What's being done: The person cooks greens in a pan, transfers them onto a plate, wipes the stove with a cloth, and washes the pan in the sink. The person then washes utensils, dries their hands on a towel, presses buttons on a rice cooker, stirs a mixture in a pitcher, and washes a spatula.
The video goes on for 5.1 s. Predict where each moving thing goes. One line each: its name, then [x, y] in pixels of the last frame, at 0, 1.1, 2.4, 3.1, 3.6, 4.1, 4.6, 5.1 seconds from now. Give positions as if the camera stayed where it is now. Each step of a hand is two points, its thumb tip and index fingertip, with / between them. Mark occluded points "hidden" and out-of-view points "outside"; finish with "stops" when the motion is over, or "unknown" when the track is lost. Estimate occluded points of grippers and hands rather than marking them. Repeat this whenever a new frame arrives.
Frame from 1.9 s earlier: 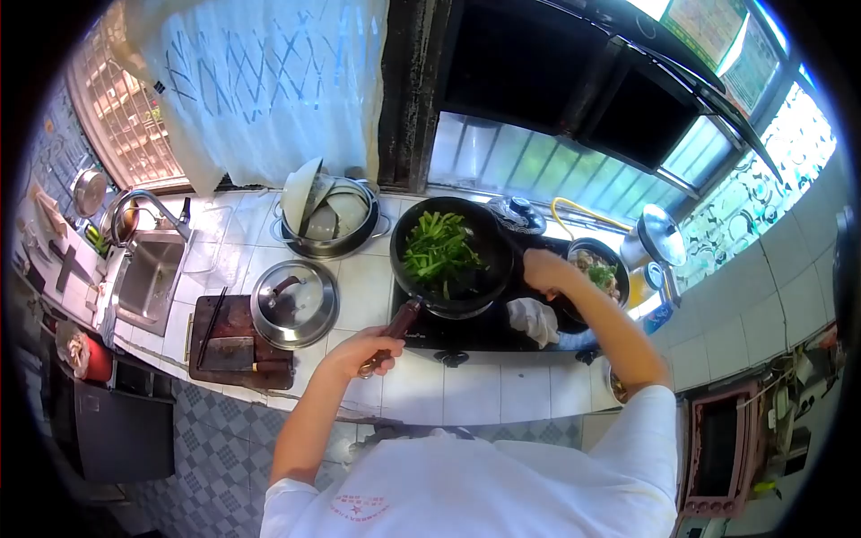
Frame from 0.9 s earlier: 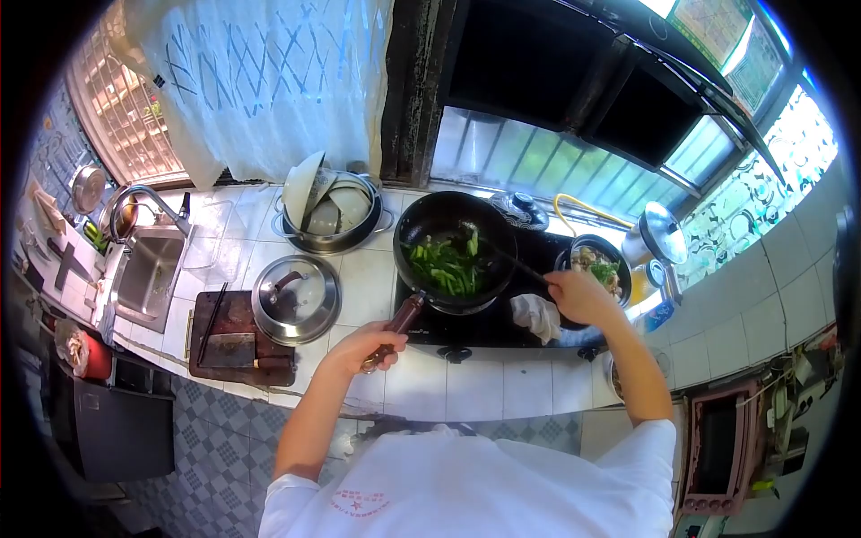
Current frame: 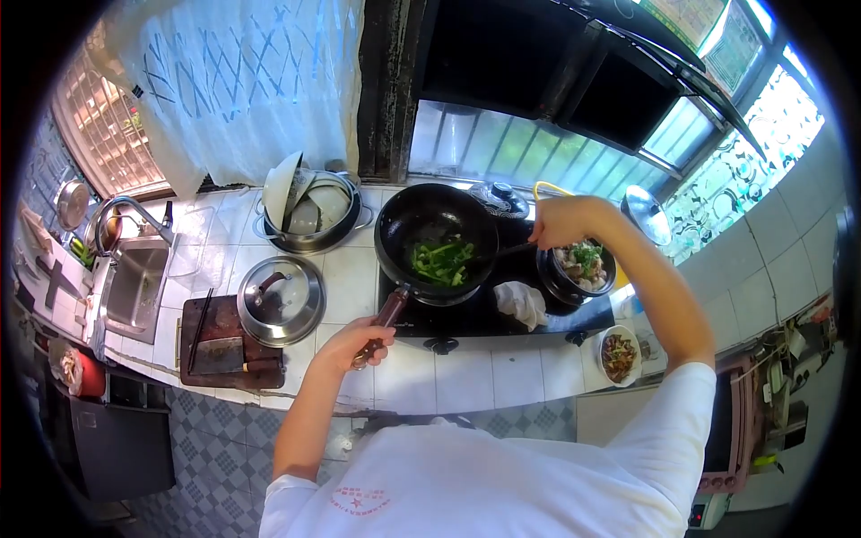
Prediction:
long-handled black spatula: [500, 252] [478, 279] [488, 262] [484, 212] [485, 236] [489, 250] [500, 233] [493, 219]
leafy greens: [441, 261] [435, 254] [434, 231] [433, 245] [449, 258] [436, 247] [434, 240] [431, 243]
left hand: [392, 332]/[388, 328] [398, 332]/[393, 332] [396, 332]/[399, 324] [381, 325]/[377, 326] [375, 321]/[381, 317] [382, 326]/[389, 319] [401, 332]/[397, 334] [405, 333]/[400, 335]
right hand: [541, 243]/[541, 243] [525, 281]/[520, 279] [522, 289]/[516, 293] [516, 234]/[517, 236] [520, 237]/[515, 231] [523, 260]/[516, 252] [549, 253]/[542, 240] [522, 241]/[520, 239]

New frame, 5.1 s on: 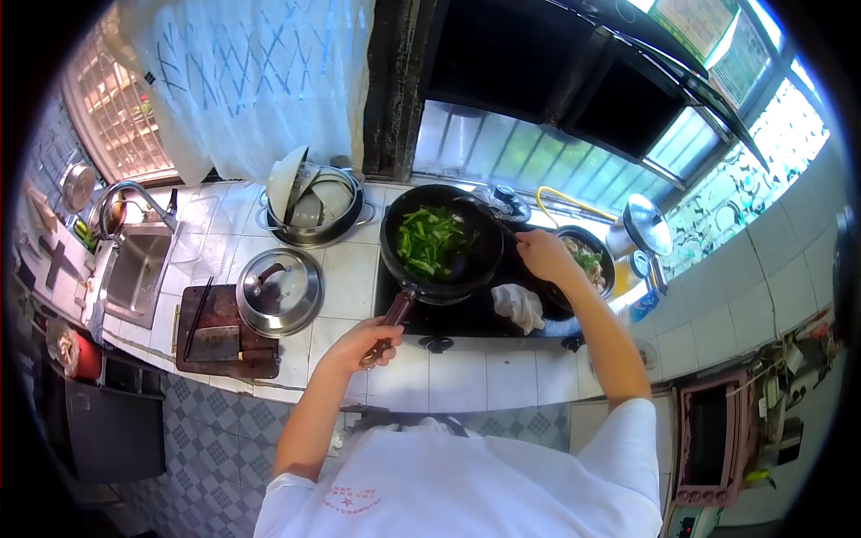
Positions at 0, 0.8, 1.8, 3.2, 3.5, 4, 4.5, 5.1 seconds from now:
long-handled black spatula: [492, 219] [492, 214] [491, 225] [483, 245] [506, 271] [480, 270] [490, 285] [490, 285]
left hand: [399, 328]/[394, 329] [368, 312]/[366, 312] [379, 323]/[386, 317] [423, 340]/[417, 339] [420, 338]/[416, 339] [421, 336]/[420, 337] [325, 353]/[333, 356] [299, 193]/[274, 161]
right hand: [520, 243]/[518, 241] [527, 227]/[520, 228] [527, 238]/[525, 238] [507, 267]/[505, 265] [544, 286]/[539, 276] [507, 301]/[502, 289] [448, 377]/[458, 379] [450, 403]/[457, 411]

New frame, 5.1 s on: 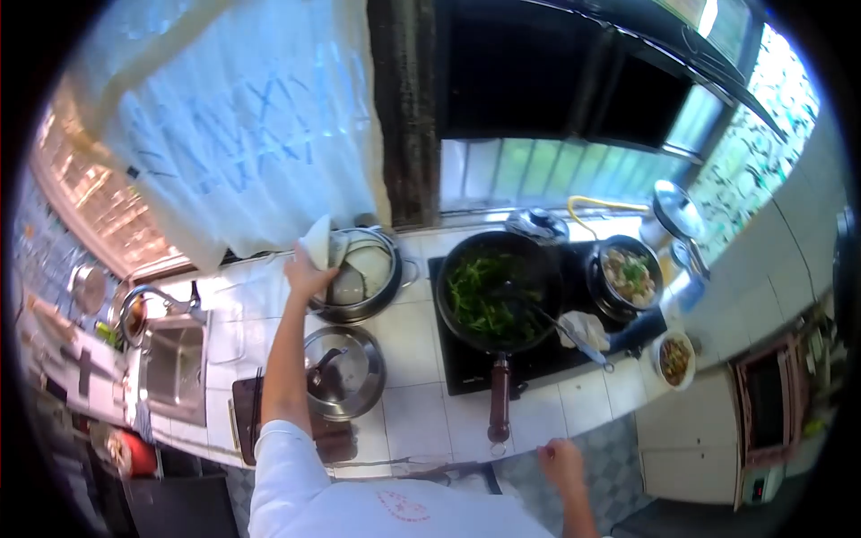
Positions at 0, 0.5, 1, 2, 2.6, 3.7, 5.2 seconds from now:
white plate with brown rim: [316, 243] [304, 235] [299, 229] [282, 222] [278, 280] [406, 433] [411, 430]
left hand: [336, 271]/[298, 240] [315, 243]/[282, 235] [314, 238]/[275, 227] [296, 231]/[264, 227] [235, 280]/[243, 275] [381, 459]/[391, 446] [518, 399]/[538, 387]
right hand: [542, 449]/[549, 453] [532, 498]/[540, 506] [518, 499]/[528, 504] [336, 257]/[334, 252] [330, 270]/[326, 275] [449, 417]/[448, 417] [514, 402]/[520, 397]

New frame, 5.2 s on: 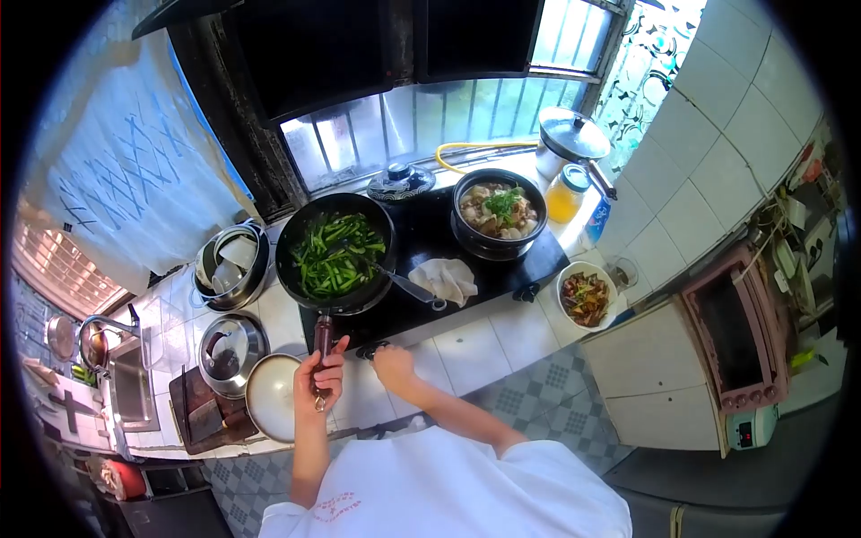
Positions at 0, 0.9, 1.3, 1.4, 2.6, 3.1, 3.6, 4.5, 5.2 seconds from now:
black wok with wooden handle: [336, 253] [336, 253] [335, 253] [335, 253] [335, 255] [335, 254] [307, 274] [231, 341] [255, 343]
long-handled black spatula: [393, 277] [393, 277] [393, 277] [393, 277] [393, 277] [393, 271] [339, 279] [243, 400] [237, 424]
leafy greens: [335, 254] [335, 254] [335, 254] [335, 254] [335, 254] [335, 254] [300, 275] [252, 379] [266, 408]
right hand: [375, 362]/[383, 357] [384, 361]/[384, 356] [379, 359]/[379, 354] [372, 356]/[374, 353] [373, 359]/[377, 362] [447, 258]/[431, 271] [360, 289]/[347, 262] [282, 418]/[281, 400] [273, 439]/[257, 424]

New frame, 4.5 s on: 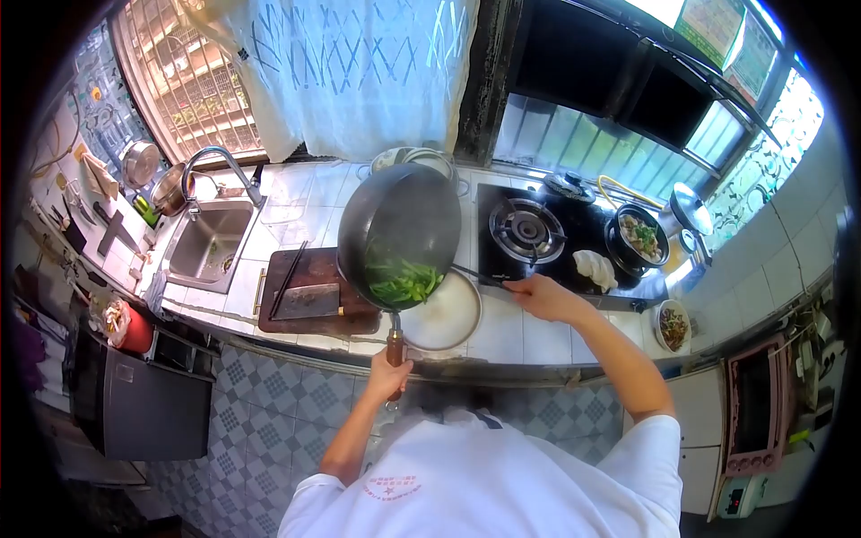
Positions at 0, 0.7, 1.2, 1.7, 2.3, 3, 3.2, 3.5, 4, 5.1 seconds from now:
black wok with wooden handle: [400, 237] [413, 251] [414, 260] [414, 253] [403, 249] [390, 230] [381, 216] [366, 191] [382, 204] [349, 210]
long-handled black spatula: [470, 273] [464, 288] [474, 279] [487, 298] [484, 300] [484, 307] [487, 273] [450, 220] [491, 281] [501, 274]
leafy greens: [401, 280] [430, 304] stops
left hand: [413, 363]/[406, 361] [395, 362]/[390, 354] [390, 365]/[385, 360] [396, 359]/[391, 354] [392, 358]/[386, 349] [387, 353]/[382, 349] [389, 354]/[384, 355] [408, 355]/[398, 358] [392, 345]/[386, 345] [374, 345]/[363, 348]
right hand: [520, 296]/[509, 286] [508, 310]/[493, 293] [514, 311]/[503, 291] [535, 330]/[523, 314] [540, 325]/[527, 309] [548, 354]/[537, 335] [536, 337]/[531, 313] [502, 288]/[499, 259] [573, 315]/[557, 299] [542, 340]/[520, 328]

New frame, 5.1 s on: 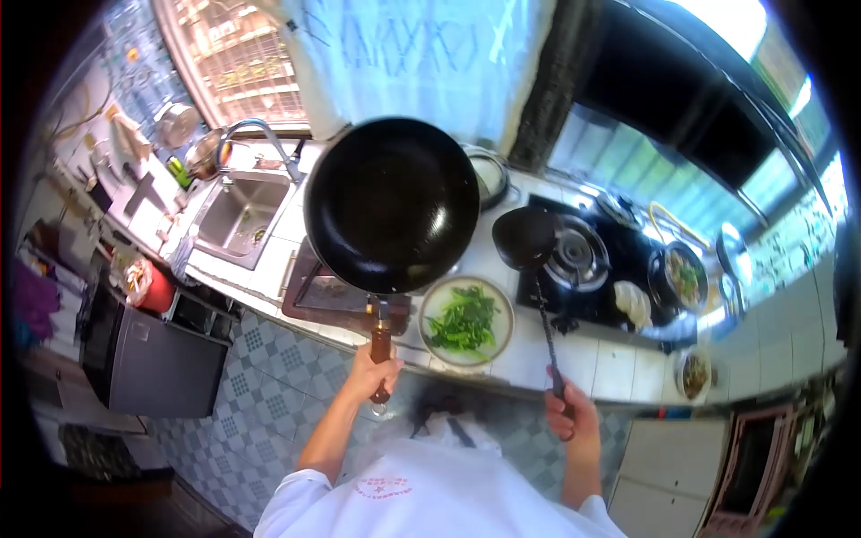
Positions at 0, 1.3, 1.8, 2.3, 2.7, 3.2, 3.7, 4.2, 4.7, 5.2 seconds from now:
black wok with wooden handle: [391, 204] [224, 223] [252, 228] [253, 228] [246, 219] stops
long-handled black spatula: [541, 299] [235, 208] [235, 208] [235, 208] [235, 208] [235, 208] [235, 208] [235, 208] [235, 208] hidden
left hand: [401, 363]/[388, 365] [182, 260]/[184, 260] [205, 237]/[205, 237] [194, 239]/[199, 240] [177, 240]/[183, 238] [172, 249]/[178, 248] [206, 285]/[214, 284] [280, 418]/[295, 418] [464, 420]/[477, 417] [520, 360]/[522, 354]
right hand: [572, 390]/[552, 371] [291, 140]/[289, 145] [306, 137]/[305, 143] [210, 223]/[215, 225] [158, 174]/[161, 175] [187, 233]/[190, 235] [219, 307]/[224, 312] [310, 439]/[317, 441] [514, 424]/[527, 419] [621, 298]/[628, 286]

